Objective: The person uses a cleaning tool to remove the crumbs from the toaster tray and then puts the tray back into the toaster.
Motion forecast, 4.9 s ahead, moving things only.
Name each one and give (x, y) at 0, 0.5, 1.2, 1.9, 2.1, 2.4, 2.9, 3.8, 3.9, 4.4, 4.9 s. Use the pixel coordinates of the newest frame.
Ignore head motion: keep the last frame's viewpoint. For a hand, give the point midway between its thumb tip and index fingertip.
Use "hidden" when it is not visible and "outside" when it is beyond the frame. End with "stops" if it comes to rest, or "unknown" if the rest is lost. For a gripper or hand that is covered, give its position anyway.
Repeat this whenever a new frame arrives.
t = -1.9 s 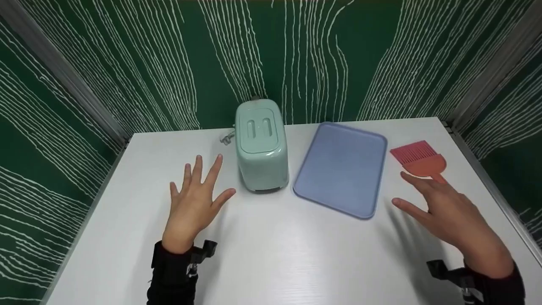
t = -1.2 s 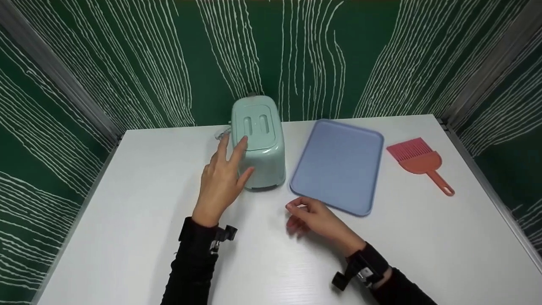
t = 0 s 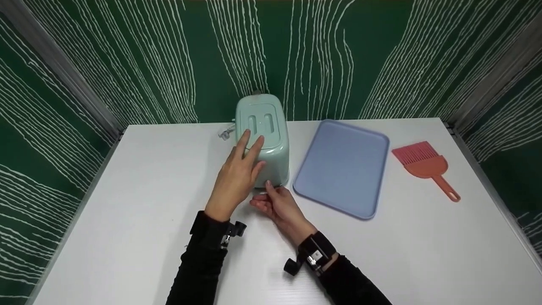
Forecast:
metal crumb tray with gray handle: (263, 189) (263, 189) (262, 190) (263, 191) (263, 191) (263, 191) (265, 193) (265, 198) stops
right hand: (275, 184) (277, 186) (278, 186) (279, 187) (279, 189) (278, 192) (280, 199) stops

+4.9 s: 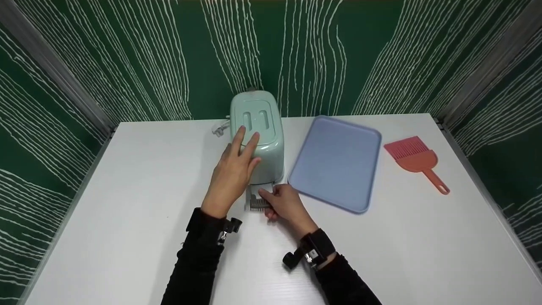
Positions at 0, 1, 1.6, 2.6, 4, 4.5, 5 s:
metal crumb tray with gray handle: (259, 197) (261, 198) (261, 200) (262, 202) (264, 207) stops
right hand: (274, 195) (273, 200) (274, 204) (274, 208) (278, 214) (278, 217) (278, 221)

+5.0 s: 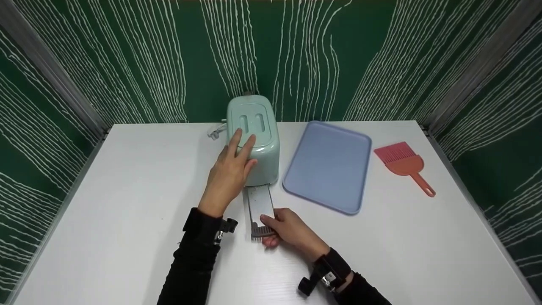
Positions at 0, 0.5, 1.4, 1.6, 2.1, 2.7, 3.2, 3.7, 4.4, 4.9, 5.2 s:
metal crumb tray with gray handle: (261, 211) (262, 212) (265, 214) (266, 216) (268, 218) (272, 215) (276, 208) (282, 200) (292, 191) (301, 184) (306, 181)
right hand: (273, 222) (277, 223) (278, 230) (279, 232) (282, 235) (283, 232) (287, 225) (292, 217) (302, 210) (309, 203) (313, 199)

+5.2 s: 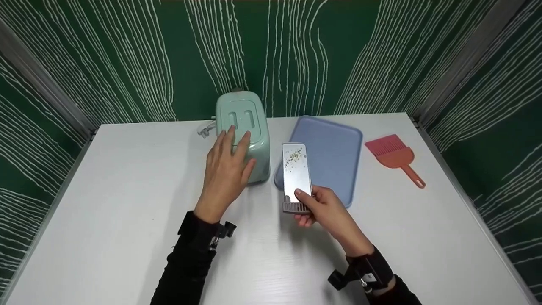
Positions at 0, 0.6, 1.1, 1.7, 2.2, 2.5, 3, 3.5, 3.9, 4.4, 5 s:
left hand: (262, 145) (300, 165) (309, 176) (315, 185) (311, 185) (312, 184) (311, 182) (308, 186) stops
right hand: (304, 195) (309, 189) (312, 187) (309, 191) (307, 193) (306, 192) (314, 191) (343, 172) (383, 165) (426, 166) (424, 175)

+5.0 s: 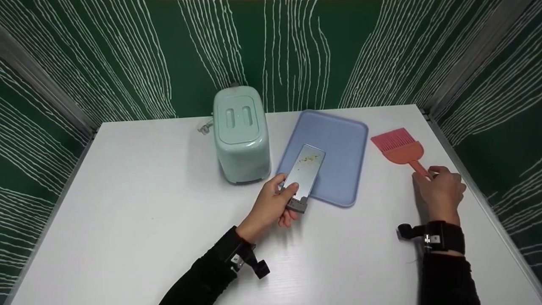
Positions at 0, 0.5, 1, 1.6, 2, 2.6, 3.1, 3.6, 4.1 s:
orange hand brush with pink bristles: (401, 150) (401, 150) (402, 155) (406, 157) (404, 159) (411, 147) (397, 139) (382, 137) (357, 143)
left hand: (306, 186) (309, 182) (307, 179) (310, 184) (309, 181) (308, 180) (309, 182) (306, 181) (317, 173)
right hand: (434, 171) (429, 170) (425, 169) (423, 178) (425, 177) (426, 168) (419, 160) (410, 160) (387, 165)

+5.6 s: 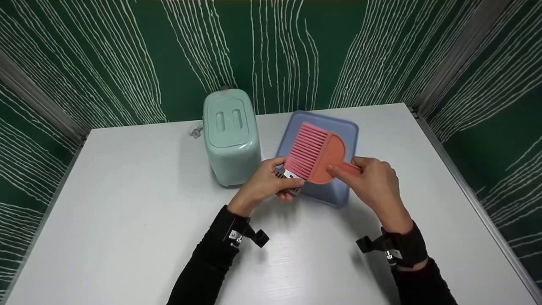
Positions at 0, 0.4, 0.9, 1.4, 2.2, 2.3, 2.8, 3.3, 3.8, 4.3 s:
metal crumb tray with gray handle: (291, 178) (291, 177) (294, 170) (295, 166) (299, 162) (299, 162) (288, 162) (291, 160) stops
orange hand brush with pink bristles: (321, 156) (321, 156) (329, 153) (334, 150) (348, 138) (345, 139) (326, 157) (331, 157) (337, 155) (342, 153)
left hand: (314, 173) (313, 172) (310, 171) (306, 168) (303, 168) (303, 168) (302, 168) stops
right hand: (354, 174) (354, 173) (360, 171) (362, 169) (375, 162) (373, 162) (361, 173) (366, 173) (369, 171) (372, 170)

